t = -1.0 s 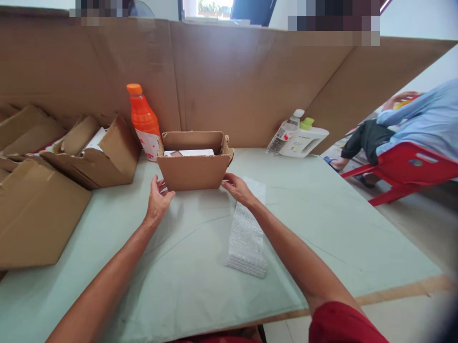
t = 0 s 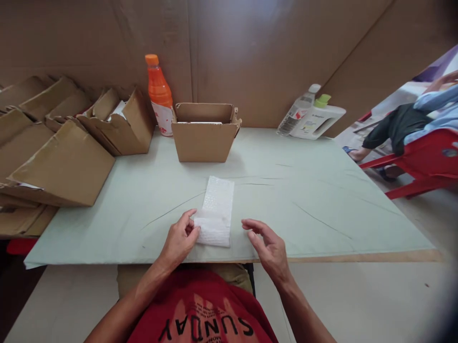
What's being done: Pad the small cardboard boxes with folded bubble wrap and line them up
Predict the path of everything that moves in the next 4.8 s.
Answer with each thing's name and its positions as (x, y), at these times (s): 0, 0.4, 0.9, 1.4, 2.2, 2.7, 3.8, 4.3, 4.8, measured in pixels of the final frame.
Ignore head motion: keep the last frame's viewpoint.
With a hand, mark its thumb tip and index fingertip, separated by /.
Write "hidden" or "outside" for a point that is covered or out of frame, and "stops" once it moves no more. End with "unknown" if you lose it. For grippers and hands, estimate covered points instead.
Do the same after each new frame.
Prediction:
small cardboard box with white carton: (205, 134) (205, 134) (205, 134) (205, 134) (205, 134) (205, 134) (197, 162) (193, 161) (197, 162)
bubble wrap sheet: (216, 212) (219, 209) (215, 209) (213, 211) (208, 223) (239, 208) (242, 151) (232, 162) (233, 160)
left hand: (198, 228)/(199, 212) (202, 227)/(202, 208) (203, 221)/(206, 210) (201, 223)/(204, 207) (204, 223)/(195, 203) (194, 136)/(201, 112) (191, 181)/(208, 170) (190, 183)/(207, 170) (165, 191)/(158, 163)
right hand: (246, 233)/(241, 224) (222, 240)/(217, 233) (228, 234)/(223, 224) (224, 227)/(217, 217) (217, 228)/(217, 208) (243, 204)/(243, 207) (246, 148)/(250, 146) (231, 160)/(247, 169) (268, 155)/(264, 154)

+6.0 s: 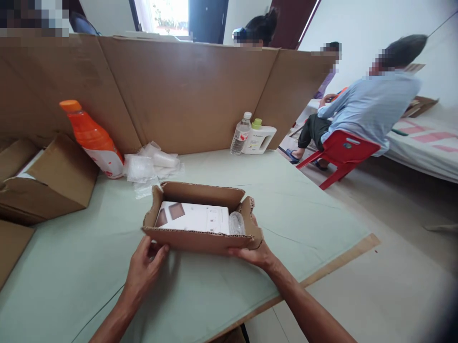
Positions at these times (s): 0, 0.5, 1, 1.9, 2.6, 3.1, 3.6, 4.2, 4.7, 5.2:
small cardboard box with white carton: (203, 223) (246, 180) (274, 152) stops
small cardboard box with white carton: (50, 179) (50, 179) (50, 179) (57, 214) (90, 246) (165, 200) (171, 204) (149, 208) (144, 194) (140, 190)
bubble wrap sheet: (139, 170) (139, 170) (139, 170) (139, 170) (139, 170) (139, 170) (139, 170) (139, 170) (139, 170) (212, 196)
left hand: (169, 242)/(165, 234) (190, 258)/(195, 242) (181, 276)/(188, 256) outside (56, 308)/(36, 297) (131, 239)/(117, 221) (129, 248)/(115, 236) (123, 245)/(108, 233) (126, 230)/(120, 222) (119, 259)/(118, 247)

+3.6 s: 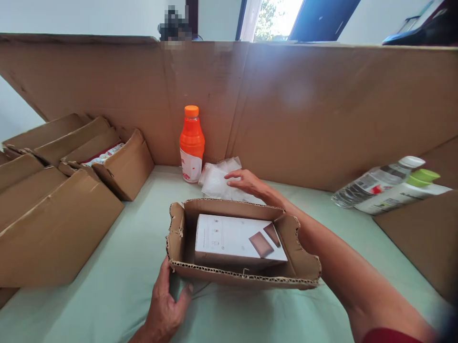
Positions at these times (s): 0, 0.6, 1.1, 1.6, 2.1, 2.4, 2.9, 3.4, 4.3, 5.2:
small cardboard box with white carton: (240, 246) (220, 246) (231, 237) (232, 233) (232, 233) (232, 233) (232, 233) (232, 233) (232, 233) (236, 236)
bubble wrap sheet: (216, 180) (216, 180) (216, 180) (295, 259) outside outside outside outside outside (203, 199)
left hand: (184, 279)/(173, 253) (182, 278)/(171, 250) (193, 265)/(187, 247) (176, 297)/(175, 273) outside outside outside outside outside/(204, 335) (197, 243)/(171, 201)
right hand: (228, 177)/(228, 176) (348, 289)/(344, 278) (264, 281)/(263, 252) (327, 299)/(300, 269) outside outside outside outside outside (220, 201)/(215, 205)

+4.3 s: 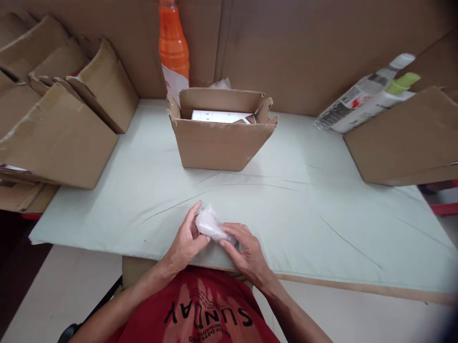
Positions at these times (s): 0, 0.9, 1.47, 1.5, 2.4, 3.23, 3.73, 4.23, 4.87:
small cardboard box with white carton: (220, 131) (221, 132) (221, 137) (221, 137) (227, 138) (227, 132) (249, 136) (268, 181) outside
bubble wrap sheet: (213, 224) (186, 104) (184, 125) (183, 123) (190, 116) (189, 122) (214, 112) (239, 155) hidden
left hand: (211, 233)/(201, 203) (189, 139)/(162, 105) (190, 142)/(166, 115) (190, 142)/(166, 115) (191, 150)/(178, 126) (187, 149)/(180, 126) (215, 149)/(209, 126) (231, 181)/(229, 166) (242, 205)/(238, 184)
right hand: (224, 238)/(219, 229) (205, 93)/(201, 102) (187, 117)/(189, 126) (188, 116)/(190, 127) (199, 114)/(181, 113) (295, 101)/(292, 85) (264, 160)/(272, 148) (293, 225)/(323, 180) outside

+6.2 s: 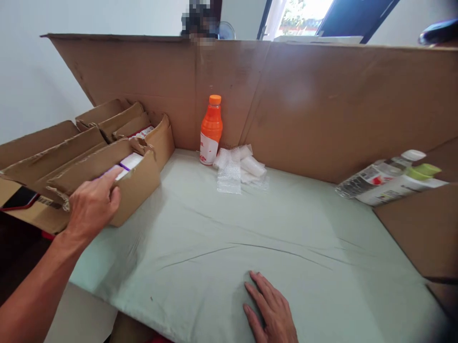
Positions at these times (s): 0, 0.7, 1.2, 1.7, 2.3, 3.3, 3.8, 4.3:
small cardboard box with tissue packs: (118, 183) (211, 231) (218, 204) (215, 202) (213, 200) (234, 183) stops
bubble wrap sheet: (229, 177) (229, 177) (229, 177) (248, 177) (304, 236) (284, 239) (218, 243) (224, 249)
left hand: (118, 185)/(121, 168) (166, 241)/(159, 216) (192, 218)/(184, 207) (190, 220)/(184, 209) (188, 221)/(179, 208) (193, 241)/(188, 223) (206, 252)/(218, 244) (194, 233)/(193, 224)
right hand: (250, 304)/(244, 284) (246, 293)/(248, 260) (263, 222)/(254, 218) (250, 189)/(251, 193) (262, 241)/(263, 217) (286, 247)/(275, 242) (228, 258)/(219, 247) (257, 256)/(257, 249)

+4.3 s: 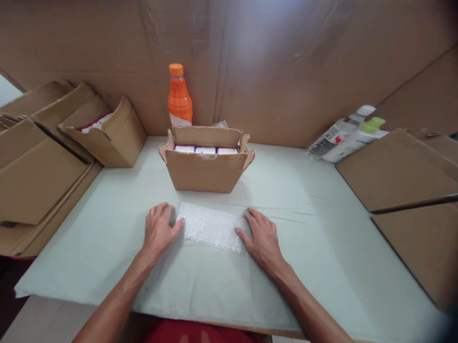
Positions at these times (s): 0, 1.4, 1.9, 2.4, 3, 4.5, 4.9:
small cardboard box with tissue packs: (206, 161) (206, 161) (206, 161) (206, 161) (251, 212) (337, 171) (337, 171)
bubble wrap sheet: (210, 227) (209, 152) (211, 150) (209, 152) (247, 205) hidden hidden
left hand: (180, 219)/(178, 210) (182, 149)/(178, 152) (202, 145)/(189, 155) (172, 177)/(163, 160) (194, 214)/(193, 206) (247, 259)/(258, 248) (151, 173)/(156, 159)
right hand: (241, 226)/(242, 220) (235, 151)/(237, 155) (228, 145)/(231, 155) (241, 181)/(242, 167) (277, 254)/(289, 231) (343, 221)/(351, 213) (256, 236)/(252, 220)

